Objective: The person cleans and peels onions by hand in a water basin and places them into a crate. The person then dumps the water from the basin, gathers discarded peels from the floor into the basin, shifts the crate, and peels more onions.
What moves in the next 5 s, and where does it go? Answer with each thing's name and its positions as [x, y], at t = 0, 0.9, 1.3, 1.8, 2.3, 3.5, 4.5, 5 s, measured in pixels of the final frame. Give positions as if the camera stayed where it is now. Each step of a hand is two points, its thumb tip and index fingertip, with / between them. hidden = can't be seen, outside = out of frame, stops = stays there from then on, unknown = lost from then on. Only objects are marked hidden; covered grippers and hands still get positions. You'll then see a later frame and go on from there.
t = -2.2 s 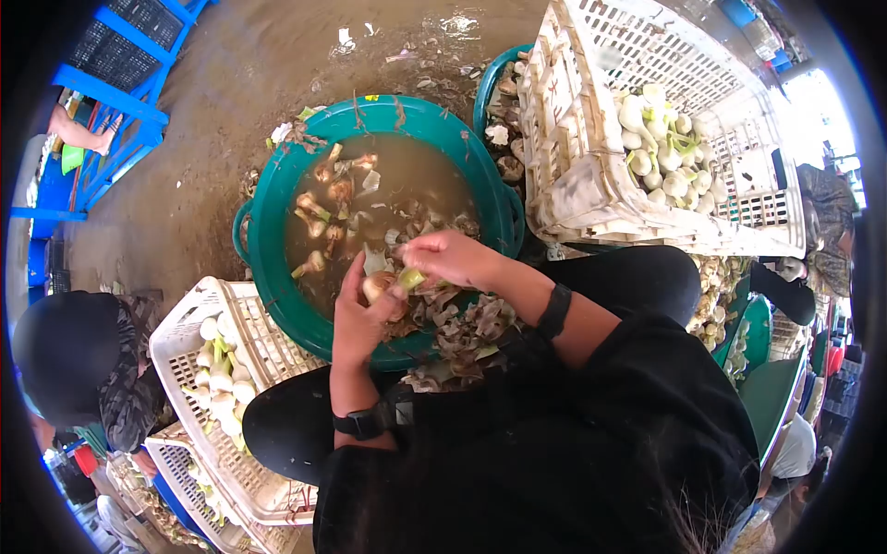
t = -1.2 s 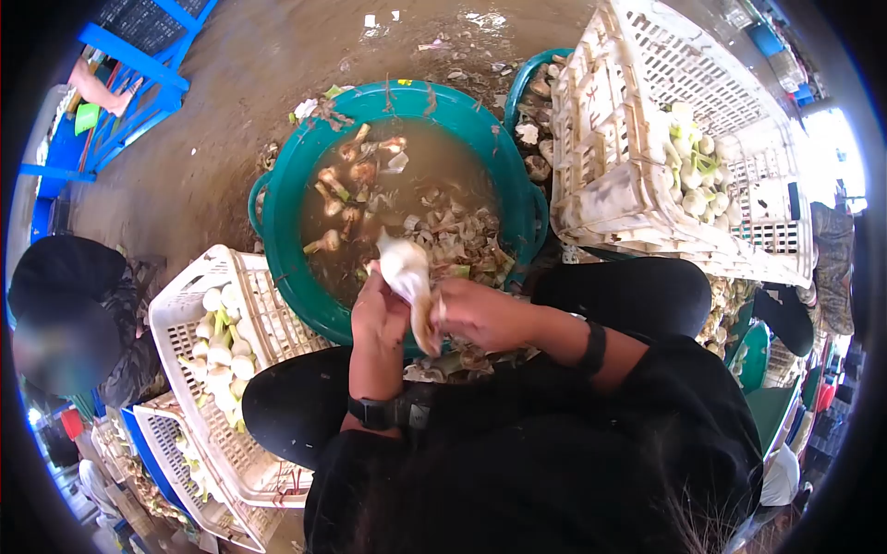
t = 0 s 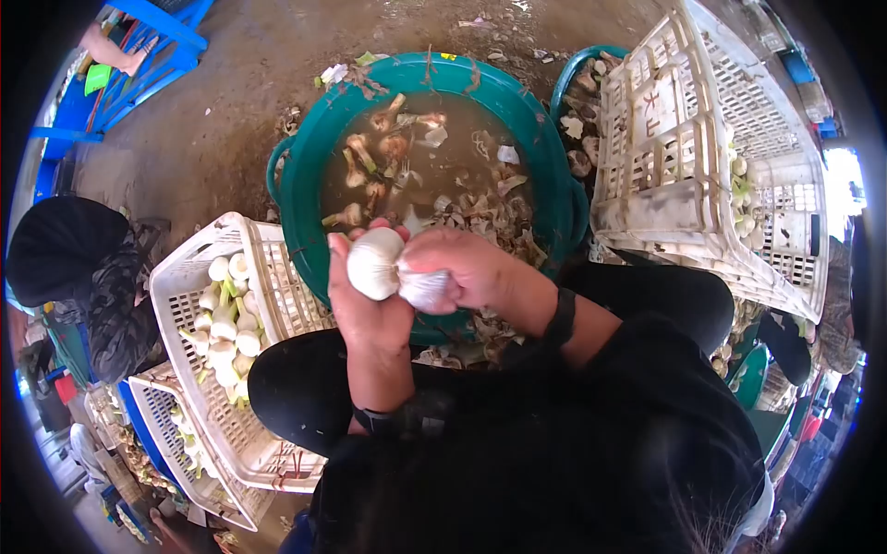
onion bulb with green stem: hidden [400, 256] [444, 257] [454, 258] [355, 265] [216, 350] hidden hidden
left hand: [328, 238]/[363, 227] [384, 229]/[398, 230] [436, 238]/[441, 238] [451, 271]/[463, 227] [319, 260]/[342, 252] [220, 353]/[235, 321] [403, 241]/[413, 229] [400, 244]/[426, 223]
right hand: [411, 251]/[418, 276] [431, 241]/[431, 233] [458, 251]/[468, 257] [472, 222]/[461, 230] [517, 219]/[519, 221] [433, 250]/[446, 255] [444, 271]/[456, 268] [448, 252]/[454, 269]

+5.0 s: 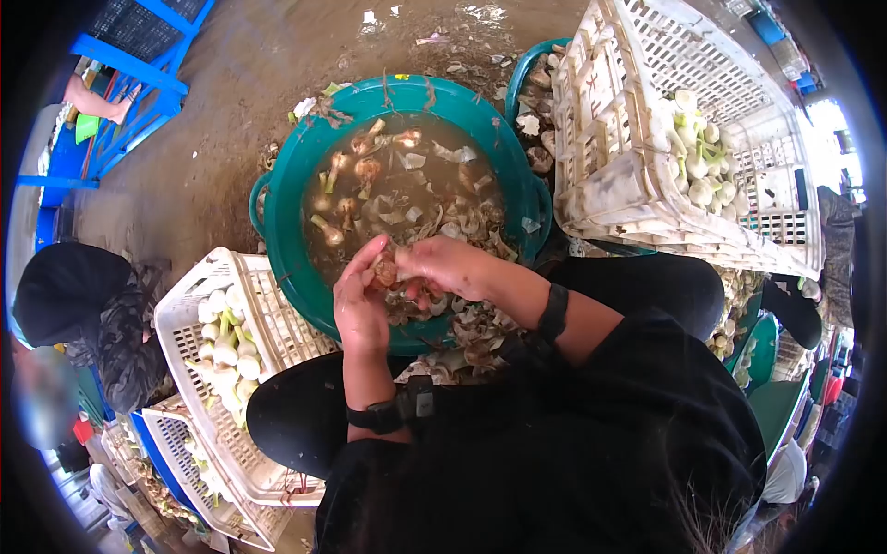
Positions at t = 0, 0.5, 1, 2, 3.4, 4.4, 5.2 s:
small onion bulb with pale stem: [387, 270] [403, 272] [405, 260] [344, 267] [341, 271] hidden hidden
small round onion bulb: [345, 206] [345, 206] [345, 206] [345, 206] [345, 206] [346, 213] [378, 277]
left hand: [353, 259]/[378, 237] [417, 280]/[396, 250] [392, 262]/[391, 254] [323, 265]/[322, 272] [326, 275]/[331, 286] [280, 293]/[292, 286] [358, 257]/[368, 247]
right hand: [401, 261]/[410, 277] [421, 266]/[423, 264] [421, 236]/[419, 247] [417, 280]/[418, 270] [372, 267]/[385, 265] [327, 216]/[336, 225] [384, 283]/[404, 285]

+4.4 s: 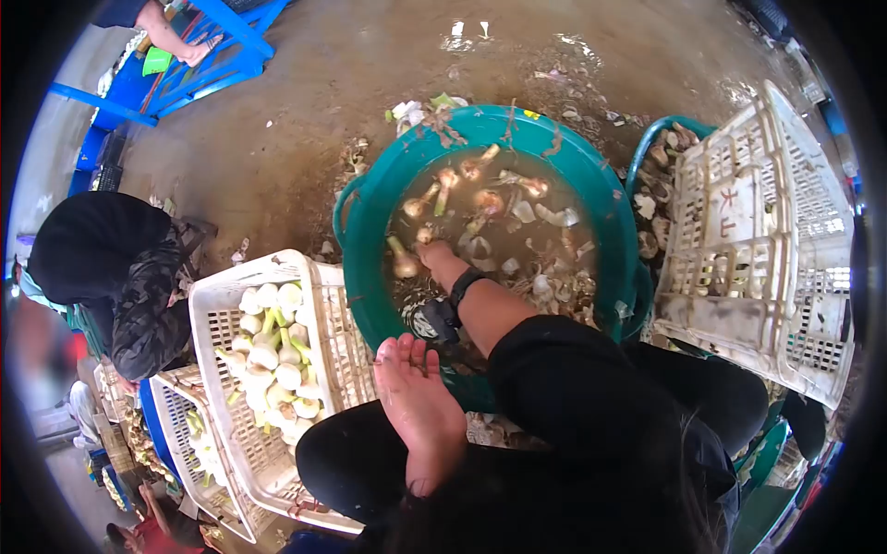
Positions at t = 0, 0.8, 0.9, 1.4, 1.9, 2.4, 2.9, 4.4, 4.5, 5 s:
small round onion bulb: [425, 235] [502, 364] [506, 365] [529, 383] [564, 392] [548, 377] [528, 359] hidden hidden hidden
left hand: [383, 347]/[392, 335] [477, 323]/[486, 312] [471, 321]/[489, 313] [491, 327]/[512, 317] [534, 357]/[537, 338] [523, 360]/[513, 338] [476, 334]/[478, 318] [391, 356]/[406, 345] [388, 352]/[404, 343] [506, 334]/[509, 331]
right hand: [408, 235]/[415, 246] [503, 362]/[517, 362] [507, 358]/[515, 367] [535, 350]/[523, 370] [552, 355]/[540, 366] [588, 339]/[569, 346] [601, 352]/[593, 335] [399, 260]/[395, 248] [396, 271]/[399, 261] [530, 396]/[527, 383]

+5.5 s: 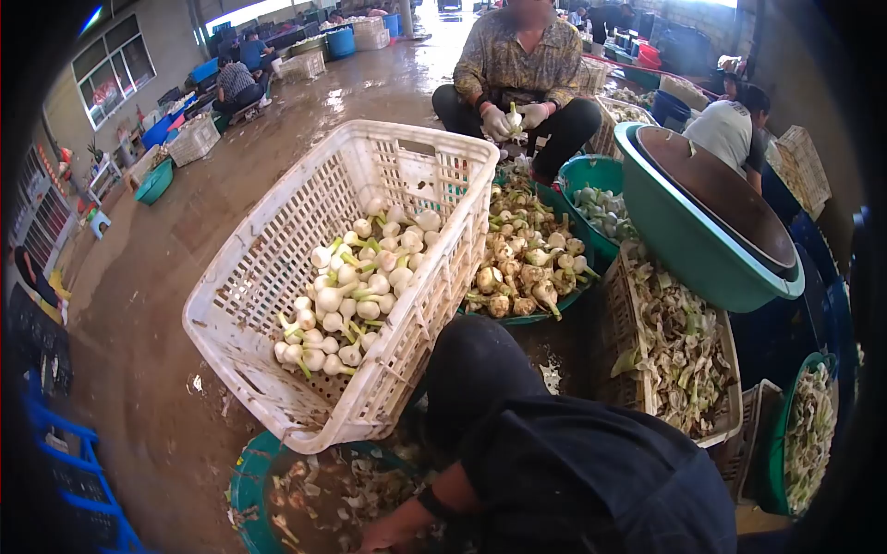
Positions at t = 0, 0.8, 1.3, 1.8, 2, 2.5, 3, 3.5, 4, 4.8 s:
large brownish onion bulb: [287, 507] [287, 507] [287, 507] [287, 507] [299, 524] outside outside outside outside outside
left hand: outside/[359, 553] outside/[321, 547] outside outside outside outside outside/[331, 550] [359, 550]/[328, 543] outside outside
right hand: outside [351, 552]/[356, 553] outside [330, 518]/[324, 515] [297, 505]/[292, 504] outside [358, 553]/[364, 548] [347, 534]/[350, 533] [332, 539]/[330, 540] [341, 520]/[339, 516]

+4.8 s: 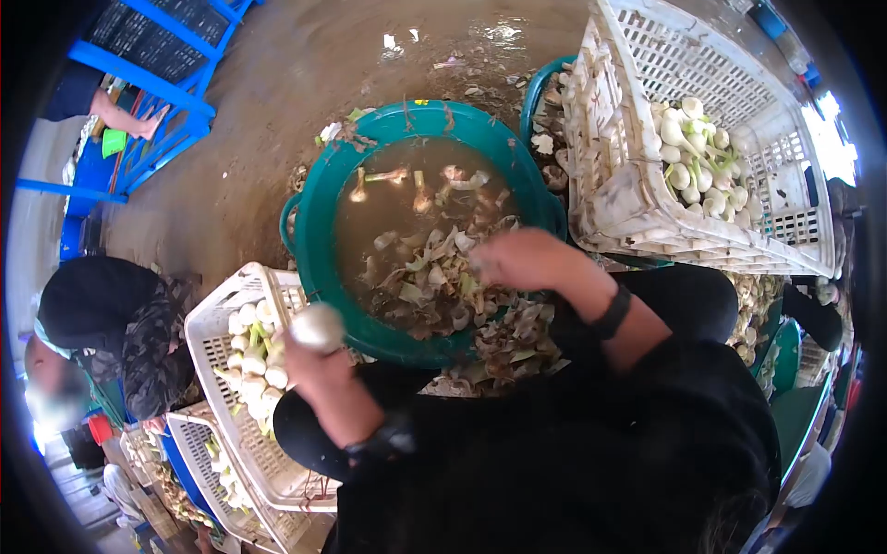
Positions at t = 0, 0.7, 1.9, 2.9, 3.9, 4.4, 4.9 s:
onion bulb with long green stem: [453, 175] [422, 229] [459, 291] [253, 361] hidden hidden hidden
brown-skinned onion bulb: [421, 201] [421, 201] [421, 201] [421, 201] [378, 272] [393, 282] [402, 281]
left hand: [283, 325]/[300, 309] [397, 248]/[376, 240] [462, 301]/[460, 267] [219, 375]/[227, 364] [370, 259]/[376, 260] [377, 260]/[386, 259] [382, 261]/[395, 249]
right hand: [490, 256]/[490, 249] [406, 203]/[412, 198] [457, 260]/[464, 272] [471, 258]/[471, 238] [399, 290]/[412, 287] [409, 284]/[423, 291] [420, 281]/[428, 291]

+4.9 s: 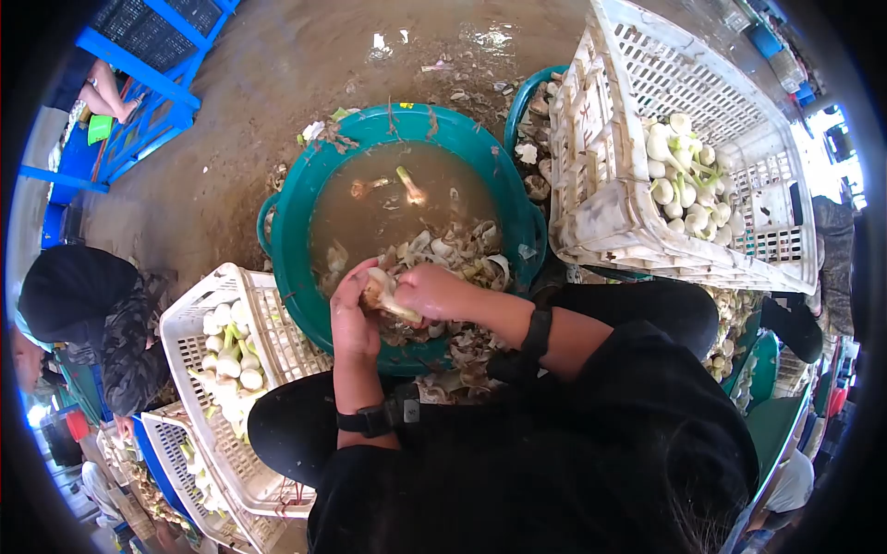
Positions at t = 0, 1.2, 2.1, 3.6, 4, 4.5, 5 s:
brown-skinned onion bulb: [380, 291] [216, 362] hidden hidden hidden hidden hidden
tan onion bulb with green stem: [414, 194] [414, 194] [373, 282] [337, 274] [327, 295] [295, 306] hidden
left hand: [359, 269]/[372, 256] [226, 364]/[236, 341] [363, 258]/[373, 262] [316, 281]/[331, 275] [330, 282]/[345, 270] [274, 314]/[284, 299] [301, 284]/[315, 280]
right hand: [397, 290]/[405, 299] [434, 263]/[425, 249] [399, 300]/[414, 294] [438, 260]/[422, 241] [412, 279]/[408, 276] [355, 288]/[360, 294] [342, 189]/[355, 193]

